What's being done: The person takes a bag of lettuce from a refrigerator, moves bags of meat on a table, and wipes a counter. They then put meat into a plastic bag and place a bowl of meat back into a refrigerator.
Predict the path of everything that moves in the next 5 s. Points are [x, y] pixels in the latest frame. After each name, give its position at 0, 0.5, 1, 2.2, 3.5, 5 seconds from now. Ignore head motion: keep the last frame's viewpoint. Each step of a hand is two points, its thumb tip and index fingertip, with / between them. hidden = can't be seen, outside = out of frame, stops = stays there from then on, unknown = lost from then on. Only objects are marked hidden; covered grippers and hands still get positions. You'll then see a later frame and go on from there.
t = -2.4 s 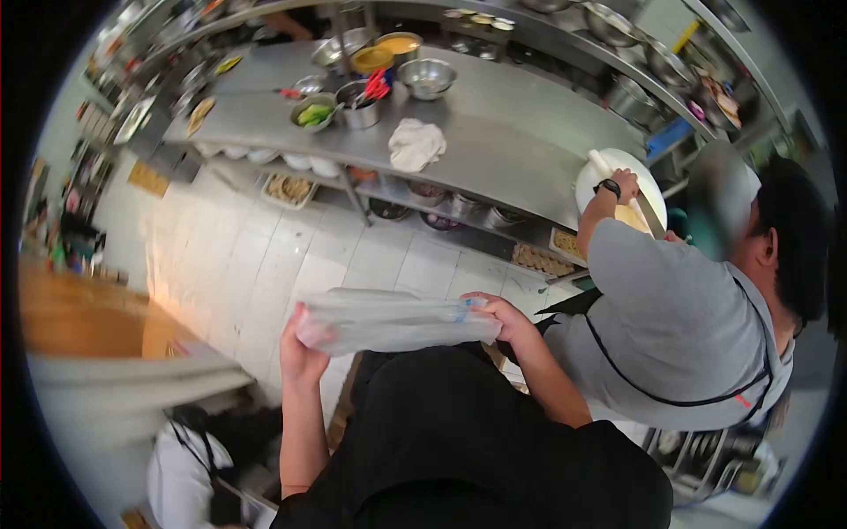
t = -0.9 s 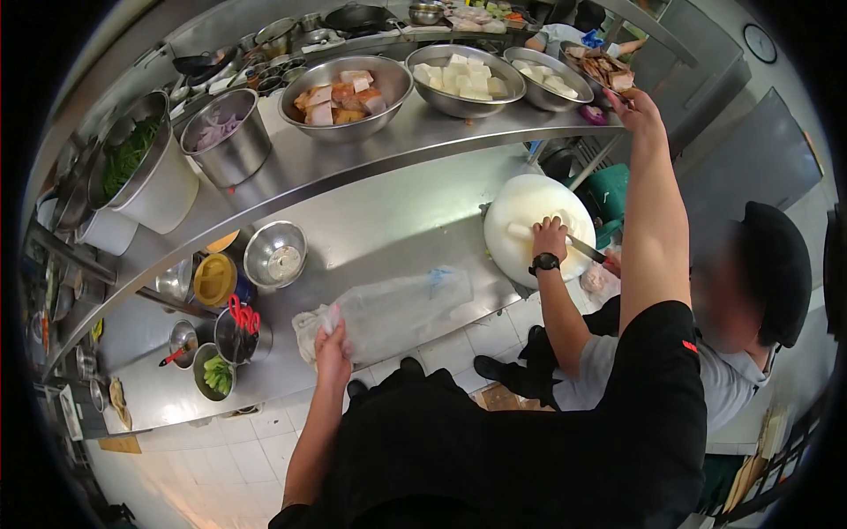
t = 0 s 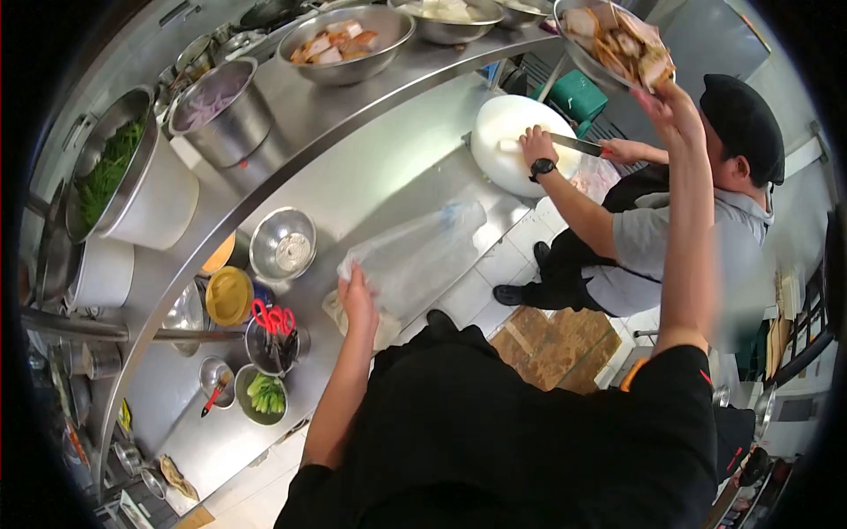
clear plastic bag with blue print: [413, 258] [392, 235] [407, 260] [415, 262] [417, 232] [445, 254]
steel bowl: [613, 44] [458, 260] [426, 244] [422, 230] [603, 37] hidden
left hand: [355, 264]/[356, 261] [373, 247]/[381, 235] [438, 318]/[436, 315] [387, 267]/[382, 248] [386, 266]/[381, 249] [385, 288]/[371, 245]
right hand: [659, 81]/[649, 75] [509, 275]/[505, 271] [457, 262]/[459, 259] [477, 223]/[464, 204] [594, 76]/[588, 67] [509, 195]/[505, 196]

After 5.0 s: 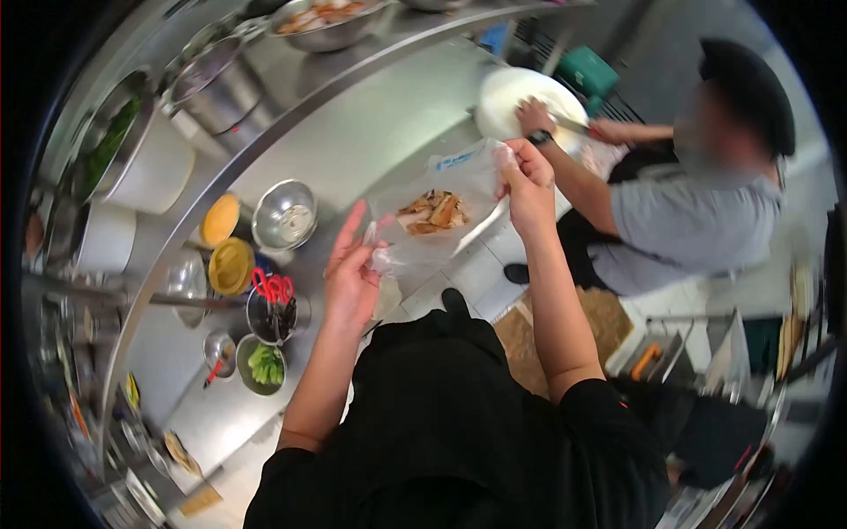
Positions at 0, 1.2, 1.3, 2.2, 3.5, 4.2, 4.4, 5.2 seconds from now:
clear plastic bag with blue print: [434, 212] [627, 373] [641, 364] [711, 280] [737, 183] [741, 201] [745, 208] [750, 214]
large knotted bag of pork slabs: hidden hidden hidden [794, 216] [794, 216] [738, 99] [735, 97] [749, 112]
left hand: [372, 247]/[361, 206] [694, 386]/[702, 360] [705, 375]/[713, 352] [730, 297]/[734, 281] [766, 183]/[768, 181] [743, 88]/[741, 90] [740, 84]/[737, 87] [760, 101]/[759, 100]
right hand: [501, 152]/[496, 153] [708, 404]/[704, 386] [718, 386]/[711, 369] [770, 257]/[766, 251] [762, 182]/[766, 177] [758, 183]/[759, 190] [759, 187]/[759, 195] [764, 192]/[763, 196]

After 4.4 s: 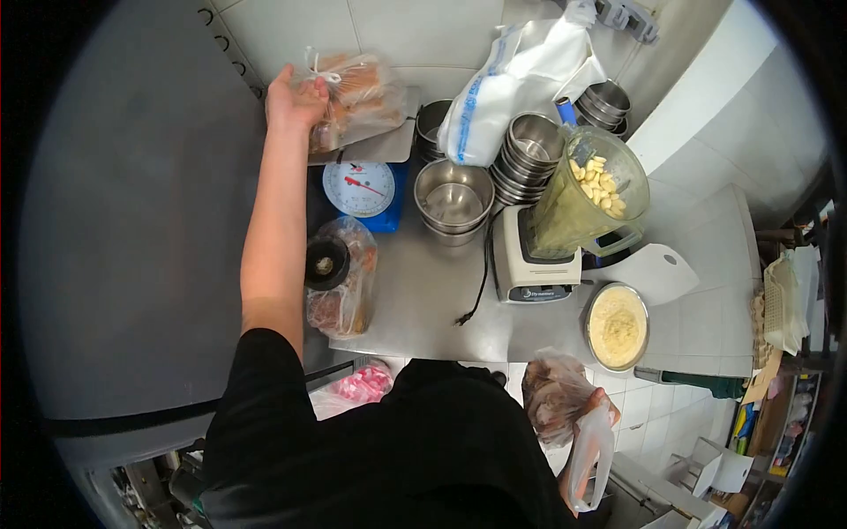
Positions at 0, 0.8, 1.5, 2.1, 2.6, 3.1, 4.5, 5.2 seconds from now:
clear plastic bag with blue print: [559, 397] [580, 393] [542, 355] [364, 98] [359, 102] [366, 98] [357, 101] [385, 237]
large knotted bag of pork slabs: [351, 99] [339, 260] [412, 295] [400, 297] stops
left hand: [292, 70]/[309, 76] [279, 147]/[258, 182] [399, 272]/[392, 281] [356, 298]/[350, 279] [340, 259]/[339, 245] [341, 172]/[328, 165] [401, 491]/[398, 488] [410, 480]/[409, 474]
right hand: [567, 398]/[582, 390] [599, 379]/[601, 376] [570, 339]/[569, 348] [318, 48]/[334, 60] [337, 65]/[348, 59] [537, 405]/[533, 401] [316, 53]/[364, 28] [401, 94]/[384, 120]

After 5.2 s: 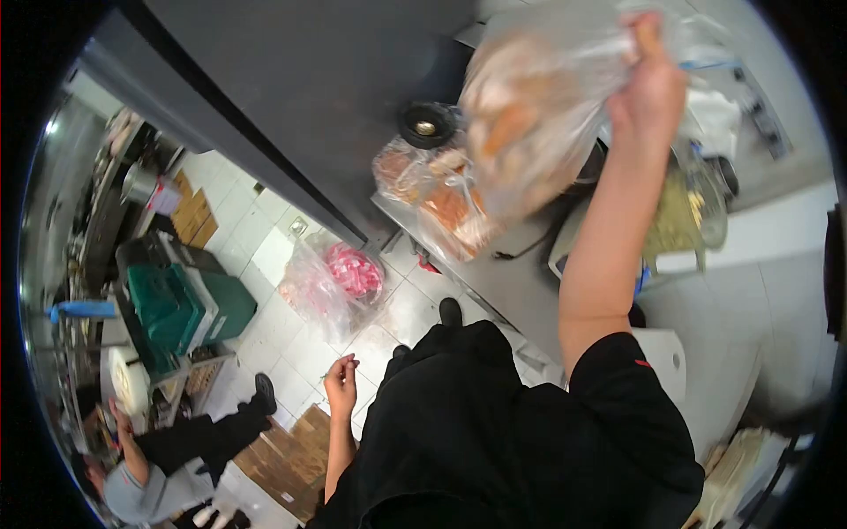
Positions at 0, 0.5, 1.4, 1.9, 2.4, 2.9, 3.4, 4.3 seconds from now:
clear plastic bag with blue print: [532, 112] [546, 294] [568, 313] [586, 327] [589, 341] [571, 311] [580, 310] [596, 413]
left hand: [350, 362]/[352, 358] [405, 351]/[410, 341] [590, 284]/[593, 280] [614, 358]/[639, 298] [616, 377]/[654, 328] [562, 316]/[589, 276] [624, 352]/[617, 283] [649, 395]/[657, 387]
right hand: [643, 20]/[623, 24] [564, 284]/[560, 284] [657, 333]/[666, 321] [656, 357]/[671, 345] [659, 368]/[661, 333] [664, 312]/[651, 273] [379, 374]/[395, 330] [622, 352]/[624, 344]

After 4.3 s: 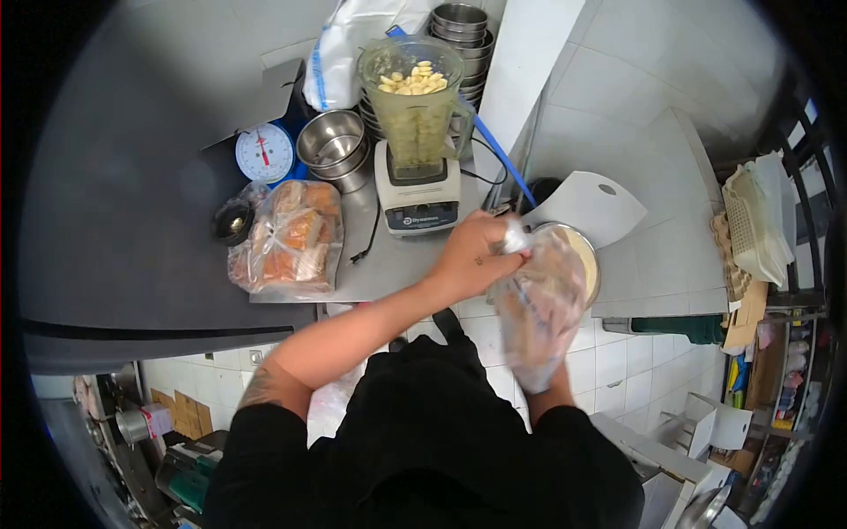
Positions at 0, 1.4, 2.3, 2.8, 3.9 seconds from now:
clear plastic bag with blue print: [543, 304] [437, 276] [430, 277] [422, 281] [358, 371]
left hand: [519, 262]/[524, 247] [449, 301]/[452, 269] [440, 257]/[450, 237] [383, 368]/[365, 351] [435, 528]/[436, 525]
right hand: [498, 241]/[497, 232] [455, 260]/[454, 247] [435, 266]/[434, 251] [418, 266]/[431, 246] [336, 372]/[345, 354]

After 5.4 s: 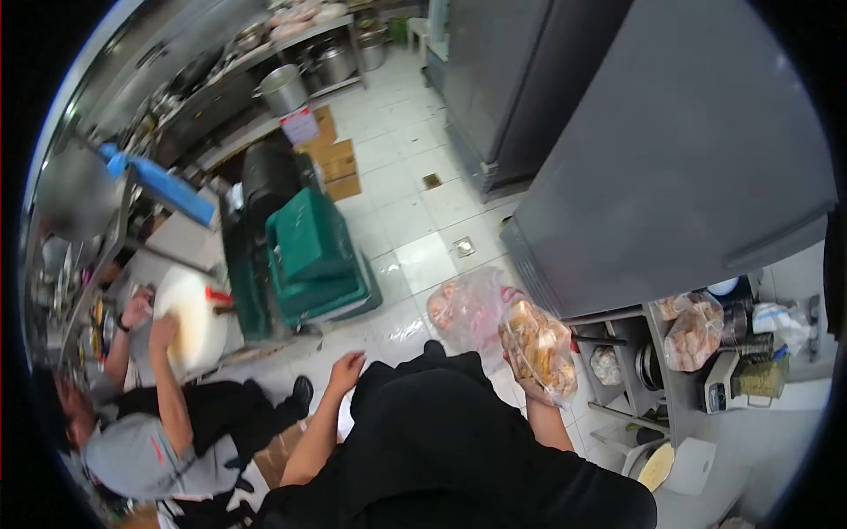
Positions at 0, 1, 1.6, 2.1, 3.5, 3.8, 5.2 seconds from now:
clear plastic bag with blue print: [537, 349] [510, 164] [504, 93] outside outside outside hidden
gray refrigerator door: [487, 73] outside outside outside outside outside hidden
left hand: [363, 359]/[362, 355] outside outside outside outside outside unknown
right hand: [561, 333]/[526, 312] [538, 166]/[533, 154] [533, 92]/[507, 85] outside outside outside unknown

